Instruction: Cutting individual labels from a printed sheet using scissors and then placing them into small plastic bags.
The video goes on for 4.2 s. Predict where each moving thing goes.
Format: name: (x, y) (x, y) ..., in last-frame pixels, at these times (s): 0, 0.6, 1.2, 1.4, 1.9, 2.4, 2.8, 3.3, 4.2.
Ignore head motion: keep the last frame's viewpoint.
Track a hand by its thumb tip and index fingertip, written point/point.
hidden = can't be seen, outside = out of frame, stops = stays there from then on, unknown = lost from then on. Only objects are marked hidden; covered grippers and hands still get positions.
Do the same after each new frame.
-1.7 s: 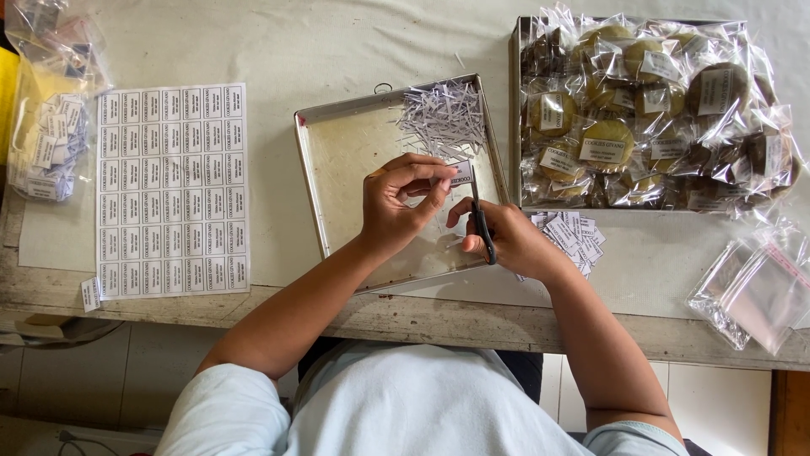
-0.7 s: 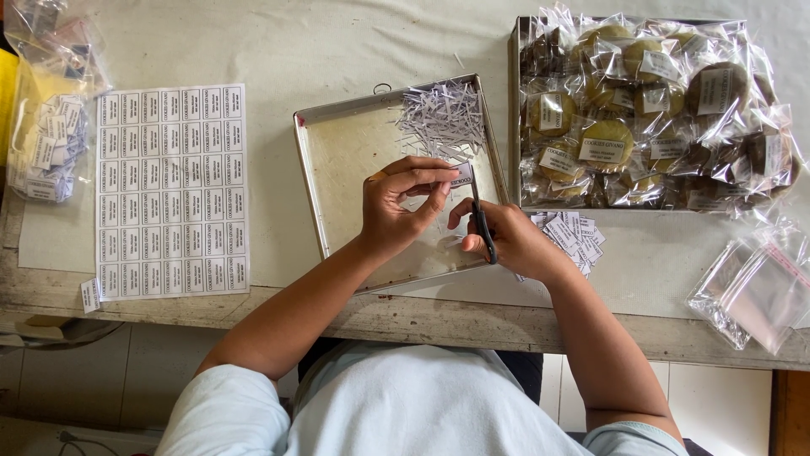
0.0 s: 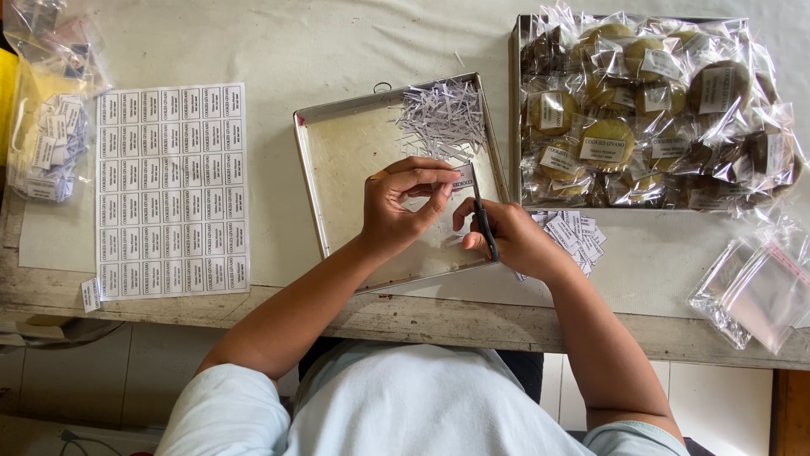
black and orange scissors: (482, 220) (492, 215) (626, 224) (655, 228) (608, 248) (643, 256) stops
large clear plastic bag: (53, 120) (53, 120) (53, 120) (53, 120) (53, 120) (60, 108) (55, 108) (84, 109) (323, 171)
bunch of bluish-white cut labels: (53, 149) (53, 149) (53, 149) (53, 149) (53, 149) (71, 131) (73, 131) (108, 152) (336, 188)
left hand: (451, 189)/(455, 179) (453, 187)/(457, 173) (400, 142)/(407, 118) (412, 151)/(422, 135) (276, 109)/(251, 83) (40, 129)/(34, 131) (52, 115)/(37, 114) (56, 105)/(66, 108) (267, 141)/(267, 178)
right hand: (458, 246)/(460, 228) (461, 230)/(465, 216) (589, 232)/(596, 233) (612, 216)/(620, 219) (564, 241)/(580, 230) (618, 280)/(643, 279) (634, 280)/(670, 251) (658, 233)/(680, 221) (471, 215)/(471, 210)

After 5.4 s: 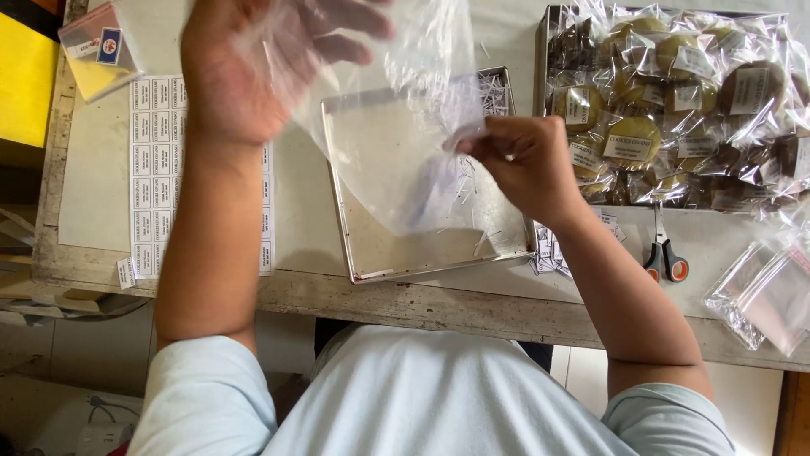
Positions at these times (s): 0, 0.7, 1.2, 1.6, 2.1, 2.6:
large clear plastic bag: (386, 108) (408, 112) (451, 101) (454, 101) (464, 131) (441, 142)
bunch of bluish-white cut labels: (443, 171) (434, 195) (426, 181) (428, 197) (434, 205) (434, 205)
printed label sheet: (177, 177) (177, 177) (177, 177) (177, 177) (177, 177) (203, 175)
left hand: outside (439, 212)/(439, 165) (414, 177)/(394, 139) (427, 188)/(403, 126) (413, 183)/(370, 102) (231, 150)/(175, 130)
right hand: (459, 145)/(453, 143) (450, 113)/(458, 124) (513, 69)/(509, 55) (535, 55)/(542, 22) (515, 71)/(539, 20) (480, 123)/(478, 38)

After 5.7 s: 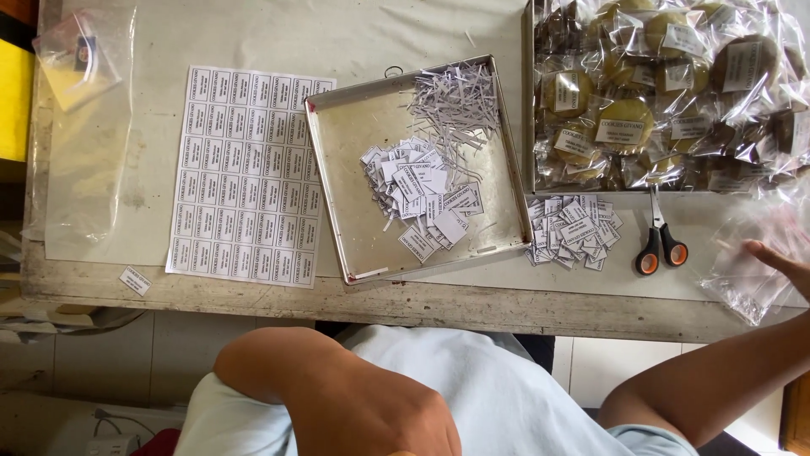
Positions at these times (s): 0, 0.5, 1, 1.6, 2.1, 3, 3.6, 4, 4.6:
large clear plastic bag: (89, 139) (89, 139) (89, 139) (89, 139) (89, 139) (89, 139) (99, 124) (95, 109) (74, 45)
stack of small clear bags: hidden hidden (689, 253) (133, 100) (141, 133) stops
pile of white cut labels: (572, 231) (572, 231) (572, 231) (572, 231) (606, 212) (593, 224) (602, 228) stops
left hand: outside outside (500, 301)/(503, 194) (151, 116)/(121, 103) (229, 137)/(193, 120) (312, 175)/(307, 139) (48, 55)/outside (55, 56)/(45, 49) outside/(24, 8)

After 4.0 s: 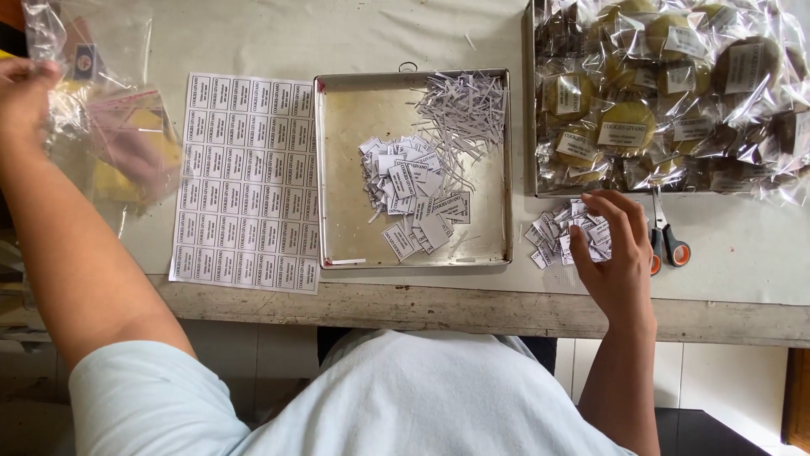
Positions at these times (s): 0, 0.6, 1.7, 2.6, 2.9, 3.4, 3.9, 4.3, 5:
large clear plastic bag: (95, 120) (75, 66) hidden hidden (407, 88) (411, 79) (444, 129) (428, 113) (394, 137)
left hand: (53, 67)/(43, 60) outside/(23, 27) unknown
right hand: (577, 225)/(585, 200) (517, 209)/(528, 171) unknown

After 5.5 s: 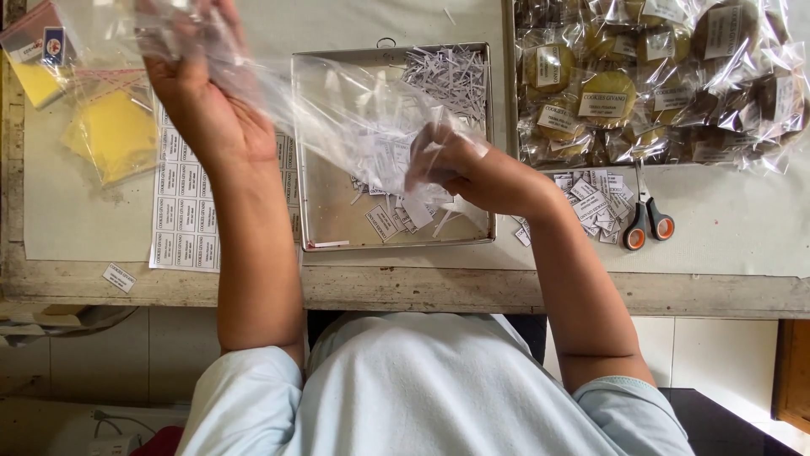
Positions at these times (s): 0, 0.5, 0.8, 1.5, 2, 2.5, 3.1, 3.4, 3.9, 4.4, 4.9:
large clear plastic bag: (323, 114) (243, 95) (254, 88) (288, 97) (293, 113) (313, 120) (330, 133) (324, 127) stops
pile of white cut labels: (590, 205) (590, 205) (590, 205) (590, 205) (590, 205) (590, 205) (566, 208) (563, 210) stops
left hand: (210, 34)/(145, 2) (143, 75)/(96, 48) (172, 98)/(131, 99) (377, 125)/(402, 104) (385, 143)/(391, 116) (364, 164)/(373, 175) (417, 209)/(422, 192) (437, 174)/(460, 155) (440, 156)/(450, 148) (488, 106)/(484, 110) (447, 114)/(440, 53)
right hand: (433, 175)/(410, 188) (469, 102)/(464, 92) (624, 219)/(643, 215) (749, 286)/(777, 290) (424, 101)/(423, 89) (515, 145)/(524, 89) (553, 227)/(612, 188) (550, 236)/(603, 190) (546, 234)/(595, 191) (547, 226)/(594, 189) (548, 227)/(588, 198)

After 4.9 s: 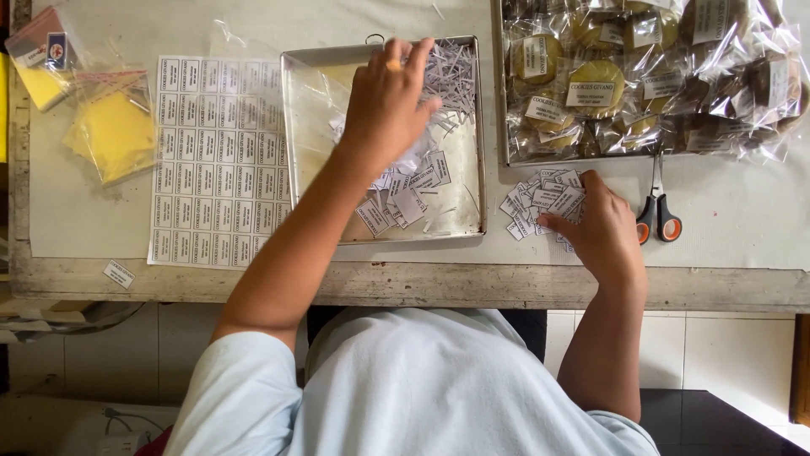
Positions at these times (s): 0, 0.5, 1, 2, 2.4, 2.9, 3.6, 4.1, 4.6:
large clear plastic bag: (304, 117) (318, 110) (339, 128) (328, 144) (321, 159) (330, 152) (326, 147) stops
pile of white cut labels: (548, 204) (571, 197) (478, 211) (443, 182) (316, 166) (306, 151) stops
left hand: (436, 107)/(428, 46) (364, 169)/(386, 156) (414, 204)/(434, 168) (425, 216)/(441, 141) (418, 203)/(424, 126) (414, 199)/(427, 134) stops
right hand: (541, 220)/(581, 190) (561, 203)/(585, 198) (485, 211)/(477, 181) (454, 168)/(439, 129) (437, 166)/(420, 116) (535, 213)/(578, 182) (520, 207)/(529, 193) (524, 246)/(529, 221) (521, 245)/(524, 222)

